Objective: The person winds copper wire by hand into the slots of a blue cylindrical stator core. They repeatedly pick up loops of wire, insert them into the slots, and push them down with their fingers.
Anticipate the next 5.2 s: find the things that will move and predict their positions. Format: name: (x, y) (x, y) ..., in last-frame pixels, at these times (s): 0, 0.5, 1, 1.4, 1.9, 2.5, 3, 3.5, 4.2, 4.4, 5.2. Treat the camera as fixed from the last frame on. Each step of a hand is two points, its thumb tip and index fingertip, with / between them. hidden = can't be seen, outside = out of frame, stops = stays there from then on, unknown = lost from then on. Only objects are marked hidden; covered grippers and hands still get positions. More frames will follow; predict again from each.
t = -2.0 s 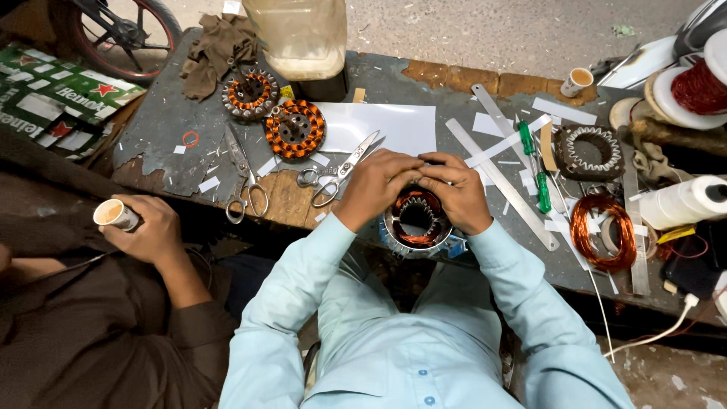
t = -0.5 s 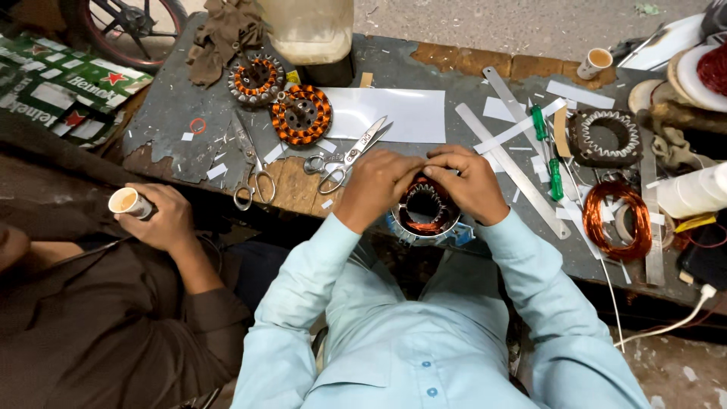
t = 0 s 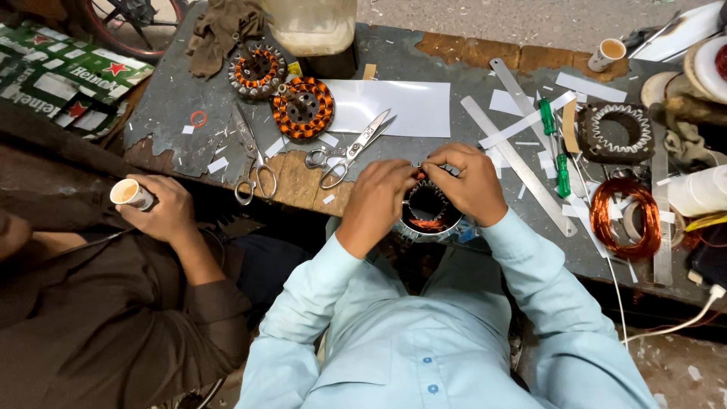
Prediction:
blue finned cylindrical stator: (429, 208) (425, 211) (424, 209) (424, 206) (425, 202) (431, 198) (404, 191) (407, 190) (408, 193) (407, 197) (422, 197)
left hand: (414, 184)/(413, 169) (411, 181)/(409, 174) (409, 181)/(408, 172) (411, 191)/(413, 174) (402, 216)/(381, 157) (410, 237)/(433, 168) (383, 226)/(364, 184) (373, 230)/(358, 195) (385, 233)/(370, 197) (384, 245)/(376, 214) (361, 225)/(347, 197)
right hand: (428, 169)/(427, 164) (425, 182)/(426, 173) (428, 175)/(426, 169) (431, 178)/(425, 165) (454, 191)/(451, 159) (488, 231)/(492, 209) (412, 241)/(425, 222) (411, 242)/(433, 216) (414, 236)/(431, 201) (415, 246)/(430, 209) (660, 250)/(682, 251)

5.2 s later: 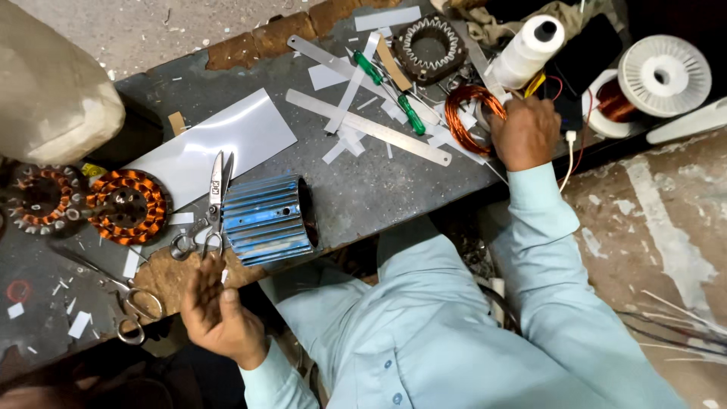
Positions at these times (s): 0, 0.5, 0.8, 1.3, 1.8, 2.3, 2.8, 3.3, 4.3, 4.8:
oval copper wire coil: hidden (467, 125) (405, 199) (397, 187) (418, 191) (256, 345) (330, 314) (368, 186) (280, 248) (280, 248)
oval copper wire coil: hidden (467, 125) (405, 199) (397, 187) (418, 191) (256, 345) (330, 314) (368, 186) (280, 248) (280, 248)
left hand: (227, 283)/(193, 269) (335, 272)/(329, 259) (398, 242)/(371, 204) (366, 200)/(363, 181) (373, 207)/(375, 186) (209, 372)/(206, 349) (284, 320)/(292, 292) (342, 176)/(334, 159) (391, 163)/(390, 152) (416, 148)/(414, 138)
right hand: (494, 117)/(509, 108) (490, 117)/(499, 108) (438, 193)/(435, 182) (484, 140)/(477, 124) (488, 177)/(465, 164) (491, 151)/(479, 147) (496, 176)/(484, 154) (452, 217)/(435, 189) (424, 174)/(419, 159) (415, 157)/(399, 156)

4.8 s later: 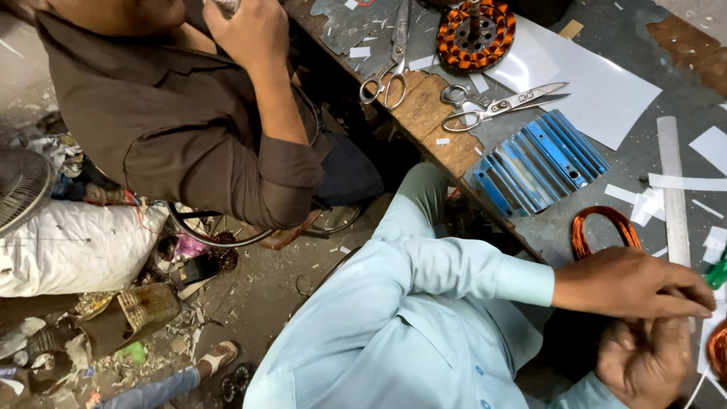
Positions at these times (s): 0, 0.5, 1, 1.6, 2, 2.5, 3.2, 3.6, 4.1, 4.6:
oval copper wire coil: (604, 234) (604, 234) (604, 234) (604, 234) (718, 283) outside outside outside outside outside
oval copper wire coil: (604, 234) (604, 234) (604, 234) (604, 234) (701, 280) outside outside outside (720, 308) (707, 299)
left hand: (696, 318)/(701, 308) (724, 262)/(723, 255) (714, 281)/(716, 269) (657, 257)/(670, 230) (628, 242)/(631, 240) (648, 260)/(683, 260) (644, 277)/(663, 272) (633, 255)/(623, 285) (621, 216)/(608, 248) (613, 199)/(599, 228)
right hand: (679, 318)/(665, 296) (656, 331)/(645, 338) (678, 291)/(655, 298) (568, 369)/(576, 353) outside/(608, 380) outside (702, 299)/(709, 285) (661, 298)/(673, 285) outside/(716, 325) (627, 345)/(613, 334)

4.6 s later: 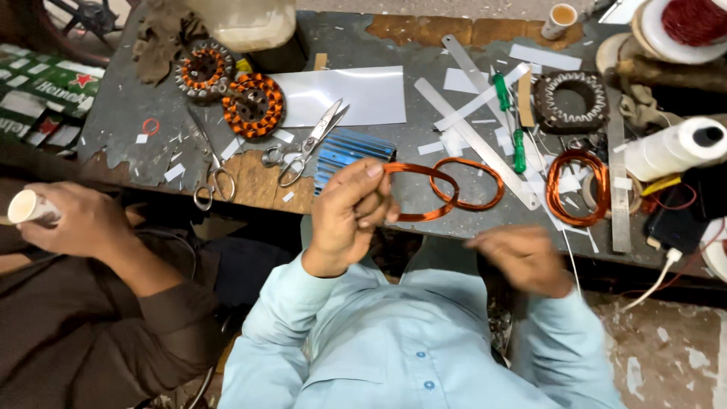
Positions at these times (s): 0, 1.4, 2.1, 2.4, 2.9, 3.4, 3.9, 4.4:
oval copper wire coil: (417, 192) (370, 213) (377, 211) (375, 224) (410, 219) (406, 236) (403, 243) (402, 246)
left hand: (370, 165)/(379, 188) (334, 190)/(348, 208) (334, 188)/(349, 205) (335, 198)/(347, 216) (364, 209)/(380, 226) (352, 217)/(369, 235) stops
right hand: (486, 243)/(475, 242) (417, 224)/(401, 175) (409, 275)/(404, 271) (467, 283)/(469, 279) (381, 258)/(390, 223) (418, 262)/(411, 235) (425, 273)/(417, 236) (432, 274)/(433, 247)

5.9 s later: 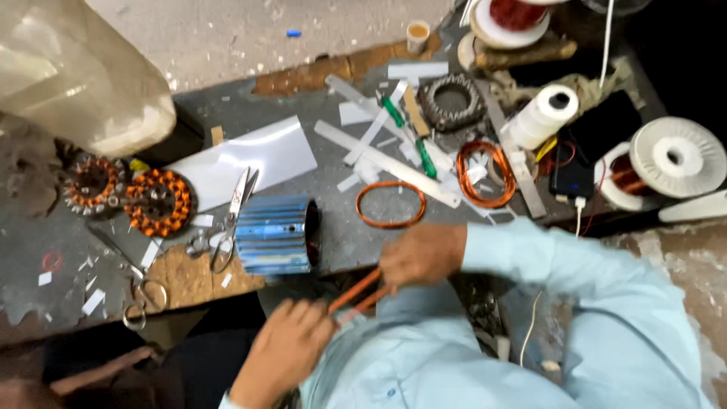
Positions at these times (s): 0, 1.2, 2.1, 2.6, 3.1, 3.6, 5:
blue finned cylindrical stator: (277, 234) (277, 234) (277, 234) (277, 234) (241, 242) (260, 243) (265, 248)
oval copper wire coil: (359, 295) (360, 290) (334, 319) (321, 302) (355, 230) (363, 231) (306, 248)
left hand: (330, 337)/(329, 322) (362, 327)/(371, 305) (337, 346)/(322, 342) (289, 368)/(292, 323) (220, 219)/(211, 200) (251, 283)/(209, 225) (254, 259)/(255, 247)
right hand: (394, 293)/(400, 276) (387, 302)/(389, 288) (354, 337)/(346, 326) (351, 307)/(350, 294) (371, 244)/(374, 233) (377, 247)/(381, 235) (320, 253)/(322, 249)

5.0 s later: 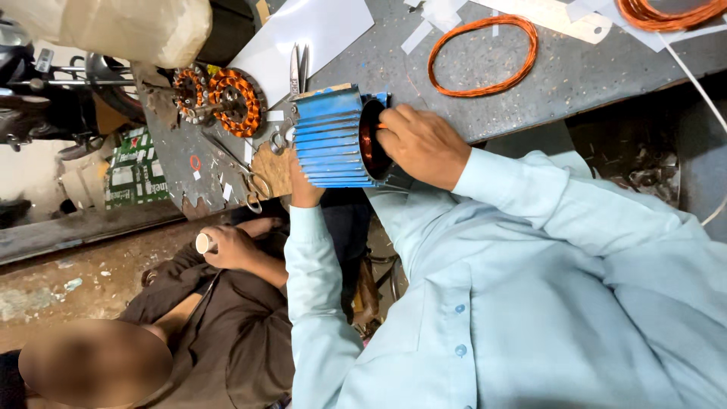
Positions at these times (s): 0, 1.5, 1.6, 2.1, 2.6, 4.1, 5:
blue finned cylindrical stator: (338, 139) (359, 143) (359, 141) (361, 140) (365, 141) (368, 131) (334, 164)
oval copper wire coil: (370, 141) (382, 158) (383, 155) (381, 157) (381, 159) (382, 149) (354, 157)
left hand: (332, 150)/(330, 137) (345, 155)/(347, 152) (346, 154)/(348, 148) (353, 151)/(352, 136) (349, 153)/(348, 153) (349, 145)/(351, 141) (342, 109)/(317, 64)
right hand: (388, 144)/(390, 139) (397, 163)/(396, 154) (396, 160)/(398, 154) (401, 157)/(410, 155) (397, 157)/(391, 148) (404, 154)/(398, 149) (424, 25)/(419, 7)

